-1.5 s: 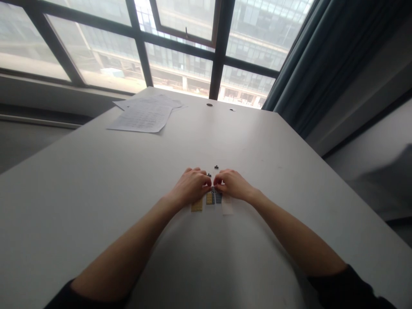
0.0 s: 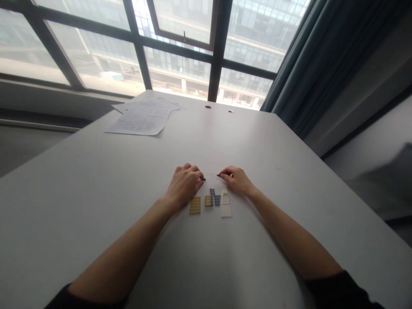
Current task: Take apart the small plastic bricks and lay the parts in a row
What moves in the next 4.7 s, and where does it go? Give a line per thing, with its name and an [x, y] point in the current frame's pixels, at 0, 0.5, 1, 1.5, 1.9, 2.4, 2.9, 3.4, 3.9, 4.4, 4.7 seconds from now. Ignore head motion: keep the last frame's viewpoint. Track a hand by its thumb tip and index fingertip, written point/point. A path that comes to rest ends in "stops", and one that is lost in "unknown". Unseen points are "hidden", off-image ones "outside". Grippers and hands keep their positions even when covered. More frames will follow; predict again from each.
small black clip piece: [204, 179] [204, 179] [211, 175] [210, 183] stops
small black clip piece: [219, 175] [221, 175] [221, 174] [215, 183] stops
black brick: hidden hidden hidden hidden hidden hidden hidden [193, 177] [214, 177] [214, 213] [215, 214]
left hand: [203, 180]/[203, 181] [203, 179]/[206, 176] [210, 175]/[210, 178] [209, 183]/[208, 186] [209, 185]/[208, 187] [210, 185]/[209, 187] [208, 180]/[206, 182] [193, 177]/[189, 177] [215, 178]/[215, 181] [213, 216]/[210, 213] [218, 215]/[210, 212]
right hand: [220, 175]/[218, 176] [222, 176]/[220, 177] [221, 175]/[220, 176] [217, 183]/[216, 185] [217, 185]/[217, 186] [216, 185]/[217, 186] [216, 183]/[218, 183] [219, 179]/[220, 179] [216, 178]/[214, 176] [231, 199]/[228, 198] [239, 209]/[236, 209]

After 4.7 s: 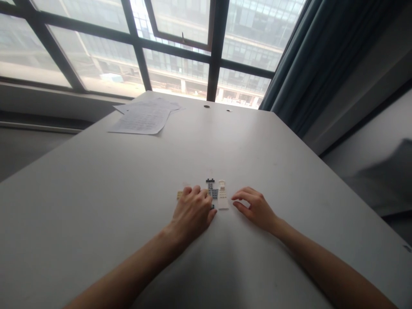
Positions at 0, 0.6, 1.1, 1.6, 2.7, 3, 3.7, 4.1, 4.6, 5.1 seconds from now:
wide grey plate: [215, 194] [214, 193] [215, 194] [246, 194] [267, 190] stops
small white plate: [222, 188] [222, 188] [222, 188] [222, 188] hidden hidden [273, 184] stops
white handle piece: [222, 183] [222, 183] [222, 183] [222, 183] [222, 183] [222, 183] [222, 183] [222, 183] [222, 178] [270, 178]
left hand: [215, 208]/[208, 205] [181, 179]/[177, 182] [183, 182]/[178, 185] [184, 182]/[179, 186] [184, 184]/[180, 187] stops
right hand: [236, 202]/[232, 202] [207, 231]/[213, 196] [207, 235]/[214, 197] [248, 235]/[247, 199] [220, 207]/[218, 186] [238, 191]/[236, 178] [276, 185]/[270, 181] [282, 180]/[276, 172] [226, 185]/[219, 179] [276, 179]/[269, 178]

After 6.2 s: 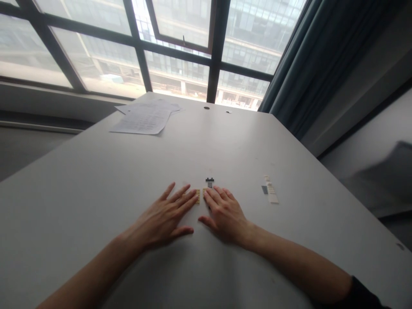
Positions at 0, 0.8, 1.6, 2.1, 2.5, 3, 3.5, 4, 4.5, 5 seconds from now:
black brick: hidden [220, 207] [247, 201] [264, 197] stops
tan and grey plate: [205, 193] [244, 193] [256, 188] stops
long tan plate: [198, 197] [225, 193] [252, 189] stops
left hand: [192, 230]/[201, 198] [227, 221]/[229, 193] [260, 216]/[256, 188] [183, 213]/[189, 183] [182, 229]/[192, 195] [240, 214]/[237, 189] [239, 197]/[235, 171] [205, 207]/[208, 180] [205, 205]/[208, 180] [204, 201]/[203, 178]
right hand: [199, 218]/[203, 191] [243, 214]/[243, 193] [258, 205]/[256, 188] [234, 202]/[233, 182] [235, 203]/[234, 182] [259, 203]/[258, 186] [258, 203]/[257, 186] [219, 236]/[215, 212] [263, 214]/[262, 198] [209, 209]/[214, 182]

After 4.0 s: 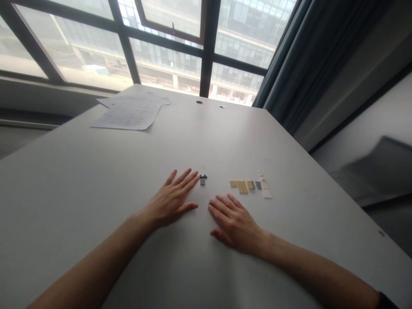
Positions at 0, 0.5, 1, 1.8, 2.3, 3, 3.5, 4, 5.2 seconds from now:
small black clip piece: [202, 177] [202, 177] [202, 177] [202, 177] [202, 177] [198, 178] [224, 175] [245, 173] [245, 173]
right hand: [212, 234]/[207, 210] [256, 209]/[255, 194] [201, 207]/[206, 179] [230, 190]/[227, 170] [248, 191]/[243, 173] [198, 197]/[198, 178] [242, 178]/[241, 173] [254, 175]/[251, 165] [232, 262]/[219, 217]

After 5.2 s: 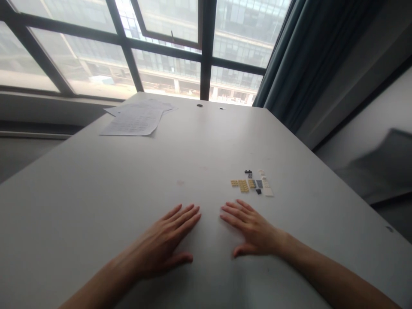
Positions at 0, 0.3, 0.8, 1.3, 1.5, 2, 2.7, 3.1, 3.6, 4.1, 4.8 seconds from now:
tan and grey plate: [252, 184] [252, 184] [178, 189] hidden hidden hidden [194, 165] stops
long tan plate: [241, 186] [241, 186] [168, 201] hidden hidden hidden [114, 199] [114, 199] [114, 199] [153, 189] [190, 180]
long tan plate: [246, 185] [246, 185] [173, 197] hidden hidden hidden [121, 197] [121, 197] [121, 197] [152, 187] [189, 175]
small tan plate: [235, 183] [235, 183] [161, 208] hidden hidden hidden hidden hidden hidden hidden hidden
left hand: [190, 258]/[202, 216] [180, 225]/[187, 202] [169, 227]/[164, 184] [152, 207]/[151, 183] [145, 198]/[144, 178] [144, 207]/[137, 178] [70, 179]/[76, 166] [184, 274]/[198, 211] [165, 218]/[170, 194] [192, 193]/[193, 173] [188, 187]/[188, 177]
right hand: [236, 259]/[222, 216] [256, 201]/[257, 170] [178, 209]/[172, 186] [162, 218]/[166, 184] [138, 210]/[144, 178] [147, 213]/[151, 179] [235, 168]/[221, 163] [238, 269]/[221, 218] [231, 236]/[224, 222] [194, 216]/[202, 178] [199, 182]/[201, 164]

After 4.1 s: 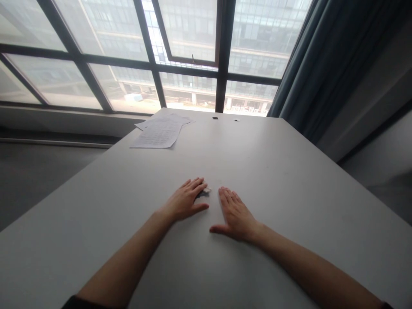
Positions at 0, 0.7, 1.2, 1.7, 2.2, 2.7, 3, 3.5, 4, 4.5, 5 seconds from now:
long tan plate: [173, 200] [206, 192] [206, 192] [208, 190] [209, 187] [210, 201] [211, 202] [211, 206] [213, 216] stops
long tan plate: [173, 199] [207, 189] stops
left hand: [208, 205]/[209, 185] [204, 199]/[205, 189] [203, 194]/[202, 188] [202, 194]/[201, 191] [203, 192]/[203, 191] [207, 192]/[210, 190] [207, 195]/[208, 194] [209, 203]/[211, 205] [210, 207]/[211, 209] [205, 187]/[205, 183] [204, 187]/[204, 188]
right hand: [210, 231]/[218, 191] [215, 194]/[217, 176] [224, 197]/[223, 183] [224, 197]/[222, 186] [223, 196]/[221, 187] [212, 211]/[212, 211] [215, 204]/[213, 203] [212, 210]/[213, 207] [220, 209]/[216, 206] [215, 225]/[209, 220] [216, 223]/[212, 220]

